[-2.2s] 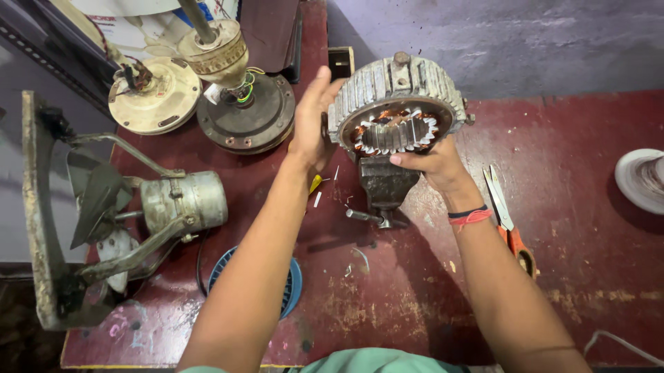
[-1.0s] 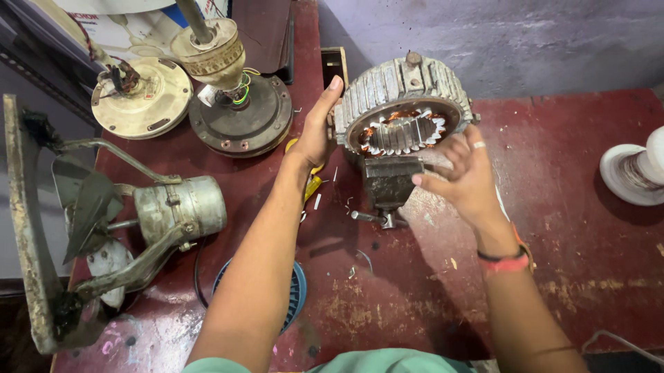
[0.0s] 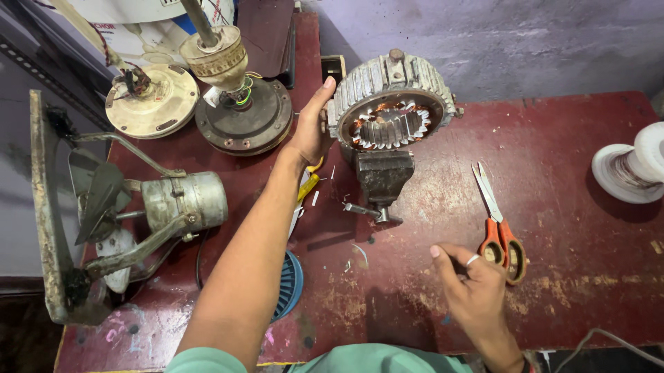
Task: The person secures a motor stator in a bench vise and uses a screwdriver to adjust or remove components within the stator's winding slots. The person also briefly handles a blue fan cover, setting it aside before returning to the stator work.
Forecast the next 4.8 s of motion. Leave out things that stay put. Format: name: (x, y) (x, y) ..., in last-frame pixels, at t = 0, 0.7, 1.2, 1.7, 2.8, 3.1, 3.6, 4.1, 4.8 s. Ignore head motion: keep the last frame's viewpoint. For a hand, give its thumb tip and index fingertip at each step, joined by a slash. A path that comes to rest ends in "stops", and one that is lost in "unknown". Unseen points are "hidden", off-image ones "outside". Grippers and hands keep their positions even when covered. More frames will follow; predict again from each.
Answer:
thin copper winding wire: (432, 245) (422, 261) (425, 262) (419, 210) (399, 126) (396, 123) (390, 114) (389, 128) (382, 150)
left hand: (327, 81)/(361, 88) (318, 129)/(318, 121) (400, 189)/(407, 162) (402, 182)/(404, 161) (369, 161)/(369, 153) (296, 92)/(312, 91) (351, 64)/(381, 91) (352, 69)/(377, 86) (351, 67)/(376, 83)
right hand: (436, 253)/(435, 247) (425, 265)/(424, 265) (429, 264)/(428, 267) (425, 212)/(423, 213) (401, 131)/(411, 128) (398, 129)/(406, 125) (396, 119)/(403, 120) (391, 133)/(409, 128) (384, 156)/(388, 159)

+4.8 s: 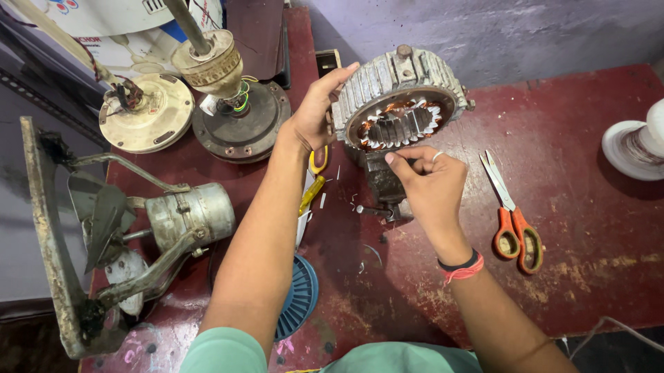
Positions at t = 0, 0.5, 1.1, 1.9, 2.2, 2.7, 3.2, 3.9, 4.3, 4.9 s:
thin copper winding wire: (389, 150) (390, 148) (419, 141) (422, 152) (421, 155) (421, 164) (423, 166) (385, 231) (385, 229) hidden
left hand: (350, 65)/(378, 80) (349, 71)/(371, 82) (350, 79)/(376, 89) (353, 82)/(379, 91) (353, 83)/(377, 91) (352, 84)/(377, 94) (354, 91)/(372, 96) (352, 94)/(370, 96) (334, 54)/(359, 67) (294, 57)/(306, 75)
right hand: (392, 156)/(396, 159) (393, 152)/(399, 152) (417, 144)/(415, 149) (422, 159)/(420, 168) (421, 161)/(417, 170) (424, 170)/(421, 179) (425, 172)/(421, 179) (422, 163)/(459, 135) (398, 155)/(404, 101) (401, 157)/(400, 126)

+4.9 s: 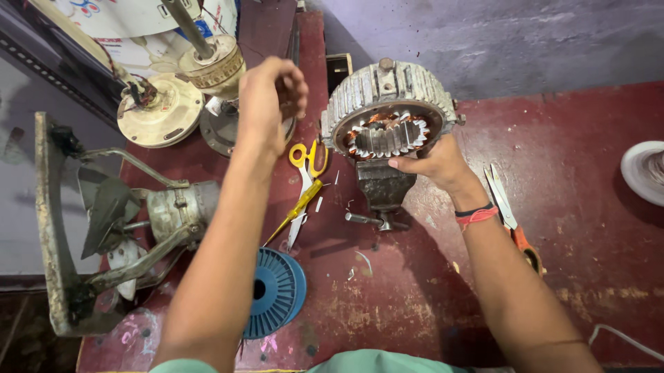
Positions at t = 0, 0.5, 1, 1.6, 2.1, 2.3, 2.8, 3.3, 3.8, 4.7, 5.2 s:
thin copper winding wire: hidden hidden (401, 216) (410, 242) (413, 244) (402, 221) (394, 157) (395, 158) (395, 163) (406, 188) (401, 196)
left hand: (286, 65)/(297, 82) (385, 196)/(348, 186) (405, 220)/(399, 224) (413, 247)/(403, 252) (416, 250)/(409, 252) (405, 229)/(399, 225) (401, 168)/(393, 167) (397, 167)/(395, 163) (394, 174)/(391, 164) (409, 197)/(398, 200) (404, 206)/(391, 214)
right hand: (394, 164)/(395, 134) (404, 158)/(397, 119) (404, 156)/(398, 121) (395, 163)/(398, 123) (394, 158)/(398, 124) (397, 160)/(399, 123) (426, 146)/(411, 112) (405, 157)/(402, 123) (398, 160)/(400, 123) stops

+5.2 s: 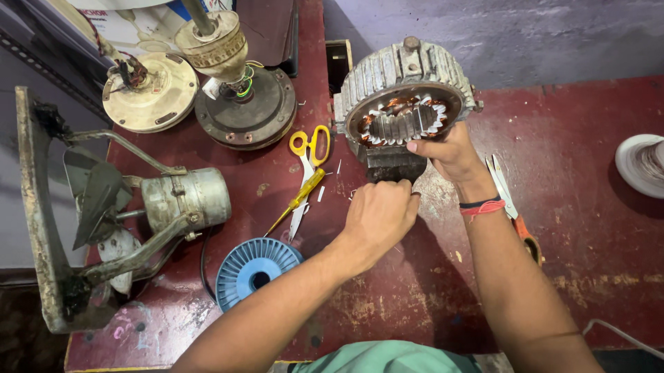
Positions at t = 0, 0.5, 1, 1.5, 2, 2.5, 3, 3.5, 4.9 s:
thin copper winding wire: (413, 184) (413, 186) (415, 187) (416, 186) (410, 163) (408, 167) (407, 166) (418, 157) (418, 213)
left hand: (417, 194)/(403, 202) (412, 203)/(403, 204) (418, 205)/(406, 208) (421, 206)/(410, 207) (417, 179)/(409, 166) (413, 179)/(406, 174) (411, 178)/(405, 170) (410, 180)/(418, 156) (407, 183)/(424, 162)
right hand: (411, 147)/(411, 108) (411, 147)/(411, 107) (404, 151)/(407, 109) (410, 153)/(409, 114) (411, 148)/(407, 109) (409, 151)/(403, 113) (416, 148)/(410, 111) (439, 188)/(454, 157) (416, 214)/(428, 203)

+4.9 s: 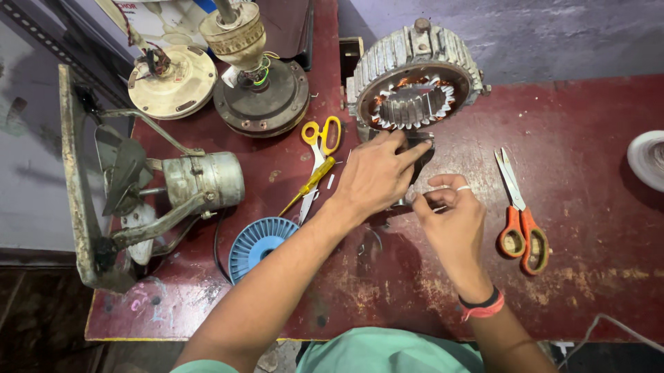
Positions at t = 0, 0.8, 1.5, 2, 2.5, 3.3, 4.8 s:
thin copper winding wire: (421, 193) (416, 122) (411, 129) (419, 148) (427, 123) (425, 107) (401, 114)
left hand: (411, 163)/(428, 142) (413, 148)/(405, 131) (407, 144)/(410, 126) (382, 129)/(386, 114) (338, 28)/(385, 70) (359, 36)/(399, 68) (355, 44)/(390, 74)
right hand: (420, 195)/(432, 185) (422, 123)/(423, 115) (411, 179)/(425, 165) (423, 157)/(426, 148) (429, 129)/(431, 123) (425, 111)/(432, 105) (402, 119)/(406, 119)

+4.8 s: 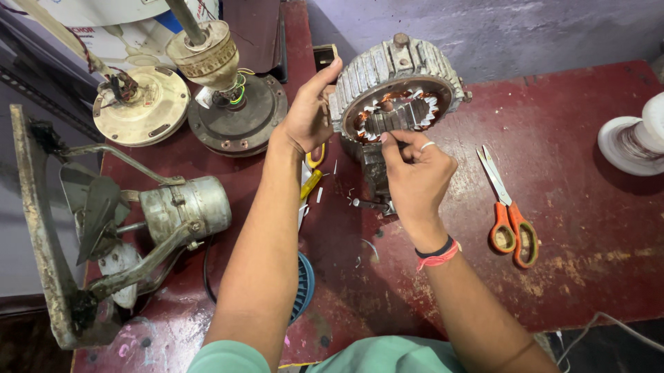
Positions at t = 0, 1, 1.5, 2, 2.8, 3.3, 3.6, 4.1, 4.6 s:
thin copper winding wire: (386, 131) (389, 136) (392, 138) (392, 139) (418, 131) (407, 127) (410, 127) (416, 129) (420, 134)
left hand: (333, 62)/(371, 89) (339, 66)/(372, 81) (338, 67)/(370, 82) (333, 67)/(361, 89) (334, 67)/(368, 85) (338, 68)/(370, 77) stops
right hand: (388, 135)/(392, 136) (390, 144)/(395, 139) (392, 144)/(397, 142) (392, 144)/(398, 145) (419, 136)/(419, 136) (409, 135)/(412, 131) (411, 133)/(413, 128) (415, 136)/(421, 135) (419, 139)/(423, 145)

